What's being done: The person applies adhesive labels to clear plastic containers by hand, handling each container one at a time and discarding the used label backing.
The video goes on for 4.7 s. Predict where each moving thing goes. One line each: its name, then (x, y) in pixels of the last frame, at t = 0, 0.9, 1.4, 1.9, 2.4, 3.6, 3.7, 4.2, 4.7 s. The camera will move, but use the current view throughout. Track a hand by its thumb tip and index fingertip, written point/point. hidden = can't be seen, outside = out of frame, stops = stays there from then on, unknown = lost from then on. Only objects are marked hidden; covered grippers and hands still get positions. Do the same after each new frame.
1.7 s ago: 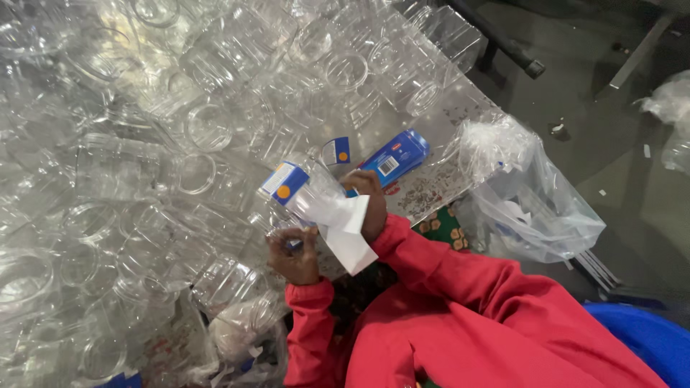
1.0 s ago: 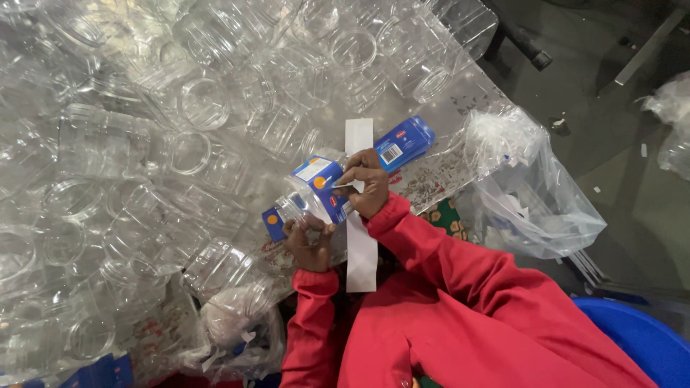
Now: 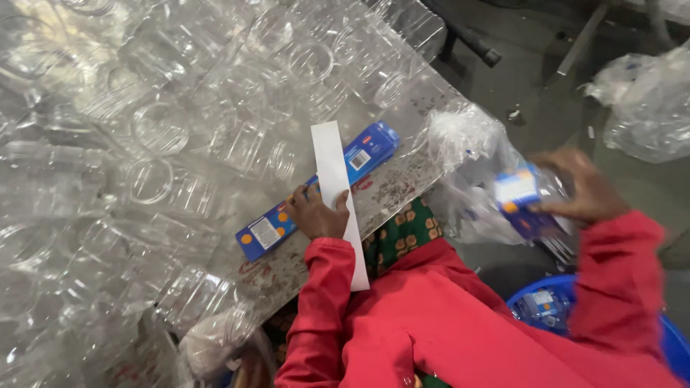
blue cracker label with white back: (336, 194) (354, 277) (369, 273) (370, 289) (337, 274) (369, 277) (372, 281) (377, 284) (366, 266)
left hand: (342, 194)/(313, 186) (338, 285)/(335, 275) (375, 276)/(365, 261) (364, 270)/(364, 268) (316, 258)/(322, 250) (364, 261)/(362, 262) (366, 266)/(366, 272) (376, 263)/(372, 268) (360, 258)/(357, 244)
right hand: (538, 214)/(543, 163) (377, 263)/(366, 252) (373, 267)/(364, 256) (373, 268)/(358, 254) (361, 289)/(351, 267) (373, 266)/(373, 261) (378, 267)/(379, 267) (383, 264)/(382, 265) (409, 210)/(419, 219)

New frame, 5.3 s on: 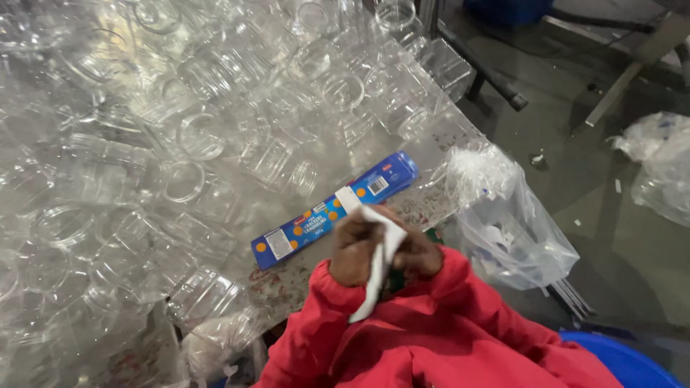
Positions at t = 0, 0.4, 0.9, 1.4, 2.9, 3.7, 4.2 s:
blue cracker label with white back: (381, 253) (423, 231) (418, 230) (403, 212) (319, 221) (327, 222) (307, 214)
clear plastic jar: (278, 165) (278, 165) (298, 164) (322, 231) (316, 223) (326, 234) (328, 248)
left hand: (372, 240)/(373, 217) (278, 182)/(295, 139) (304, 190)/(275, 144) (325, 224)/(304, 205) (282, 209)/(283, 214) (291, 217)/(289, 207) (308, 258)/(299, 212)
right hand: (398, 261)/(379, 219) (427, 228)/(421, 222) (421, 232)/(413, 224) (407, 218)/(403, 210) (345, 225)/(339, 193) (358, 243)/(352, 216) (361, 238)/(353, 214)

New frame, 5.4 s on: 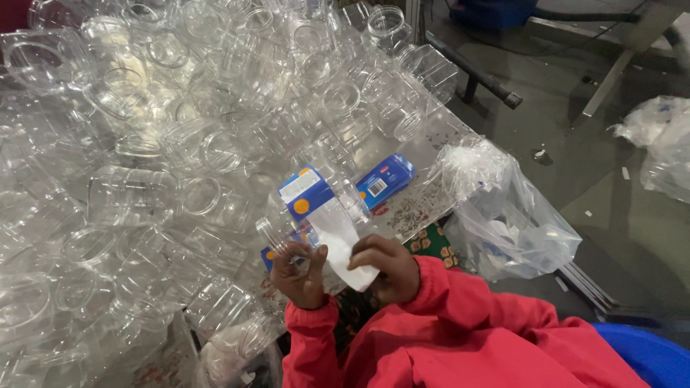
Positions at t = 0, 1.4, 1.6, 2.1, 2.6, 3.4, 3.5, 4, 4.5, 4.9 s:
blue cracker label with white back: (320, 213) (389, 232) (486, 255) hidden hidden hidden hidden hidden hidden hidden
clear plastic jar: (310, 210) (375, 233) (480, 257) hidden hidden hidden hidden hidden hidden hidden
blue cracker label with white back: hidden hidden hidden hidden (321, 237) (242, 271) (251, 265) (281, 269) (291, 286) (316, 261)
left hand: (323, 247)/(301, 251) (365, 254)/(358, 257) (313, 249)/(313, 233) (299, 261)/(280, 231) (308, 263)/(301, 248) (320, 272)/(308, 257) (324, 275)/(319, 266) (350, 263)/(349, 258) (355, 268)/(356, 269) (304, 255)/(300, 250)
right hand: (365, 277)/(357, 260) (405, 224)/(389, 176) (493, 254)/(481, 208) (440, 286)/(437, 284) (337, 253)/(320, 218) (329, 287)/(314, 278) (342, 271)/(331, 258) (359, 260)/(345, 245) (366, 257)/(352, 243) (351, 295)/(343, 271)

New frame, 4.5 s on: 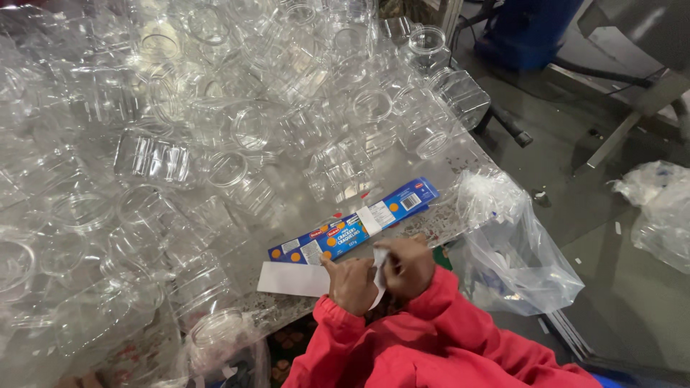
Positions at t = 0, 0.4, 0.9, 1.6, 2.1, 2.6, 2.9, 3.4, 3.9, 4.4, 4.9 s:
blue cracker label with white back: (307, 279) (340, 258) (376, 291) (389, 289) (406, 269) (435, 250) (434, 267) (429, 274) (387, 236) (411, 247) (411, 241)
left hand: (372, 272)/(372, 273) (327, 250)/(325, 244) (378, 301)/(375, 285) (391, 290)/(389, 278) (406, 266)/(403, 267) (437, 273)/(431, 264) (430, 282)/(429, 280) (422, 282)/(425, 278) (382, 223)/(379, 220) (403, 231)/(407, 235) (403, 226)/(406, 225)
right hand: (388, 263)/(376, 247) (371, 298)/(366, 273) (392, 303)/(395, 296) (395, 284)/(397, 276) (408, 262)/(405, 252) (446, 259)/(444, 244) (440, 273)/(440, 270) (442, 265)/(449, 270) (503, 229)/(495, 218) (425, 232)/(420, 224) (430, 228)/(428, 215)

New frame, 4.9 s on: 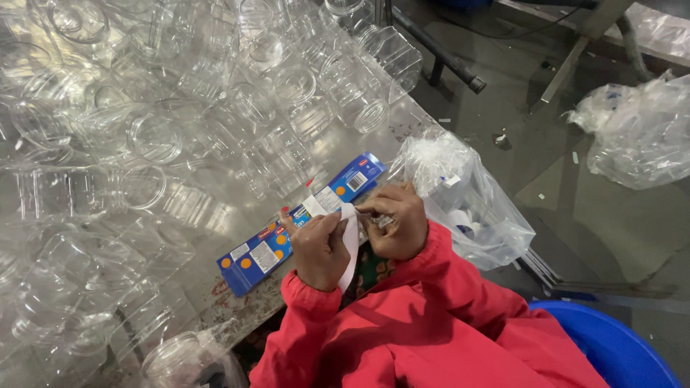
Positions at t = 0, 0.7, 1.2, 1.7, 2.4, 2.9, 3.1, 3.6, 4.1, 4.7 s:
clear plastic jar: (276, 158) (276, 158) (285, 149) (279, 185) (291, 227) (291, 222) (289, 222) (301, 228) (294, 213) (287, 183)
blue cracker label with white back: (349, 237) (377, 240) (413, 335) (397, 214) (302, 222) (293, 221) (290, 222) (300, 221) (280, 201) (292, 171)
left hand: (340, 221)/(343, 220) (370, 234)/(377, 221) (314, 161)/(286, 124) (293, 204)/(275, 157) (252, 224)/(258, 222) (254, 223)/(257, 223) (253, 221)/(256, 222) (266, 227)/(251, 211) (271, 234)/(264, 234) (295, 225)/(273, 217)
right hand: (367, 220)/(361, 209) (408, 226)/(395, 206) (411, 326)/(405, 324) (398, 206)/(390, 201) (318, 223)/(297, 184) (326, 211)/(300, 187) (321, 214)/(300, 188) (322, 213)/(313, 193) (307, 219)/(292, 214) (317, 217)/(310, 199)

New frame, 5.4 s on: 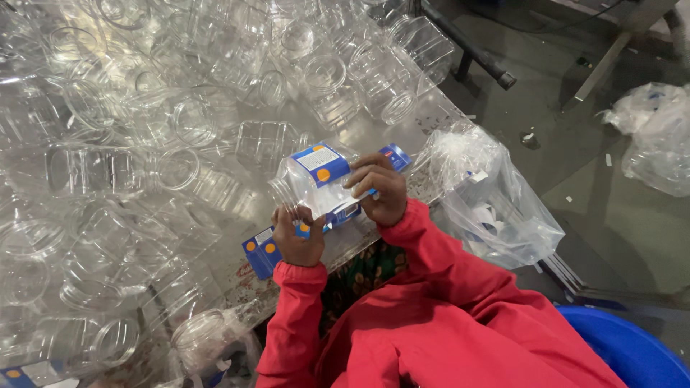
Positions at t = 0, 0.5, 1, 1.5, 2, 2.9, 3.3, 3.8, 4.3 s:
clear plastic jar: (313, 181) (320, 188) (321, 202) (227, 191) stops
blue cracker label with white back: (321, 166) (330, 177) (336, 200) (256, 192) stops
blue cracker label with white back: (343, 209) (348, 203) (355, 212) (327, 219) (331, 226) (323, 228) (325, 226) (325, 230) (334, 244)
left hand: (323, 217)/(297, 205) (325, 216)/(313, 214) (324, 227)/(305, 230) (281, 189)/(248, 163) (336, 226)/(326, 216) (344, 247)/(348, 239) (345, 252)/(351, 243) (352, 251)/(354, 246) (316, 239)/(316, 228)
right hand: (355, 191)/(359, 193) (347, 181)/(358, 179) (353, 174)/(362, 172) (352, 203)/(340, 203) (337, 211)/(331, 192) (355, 244)/(338, 225) (355, 246)/(339, 228) (361, 240)/(346, 222) (471, 212)/(472, 199)

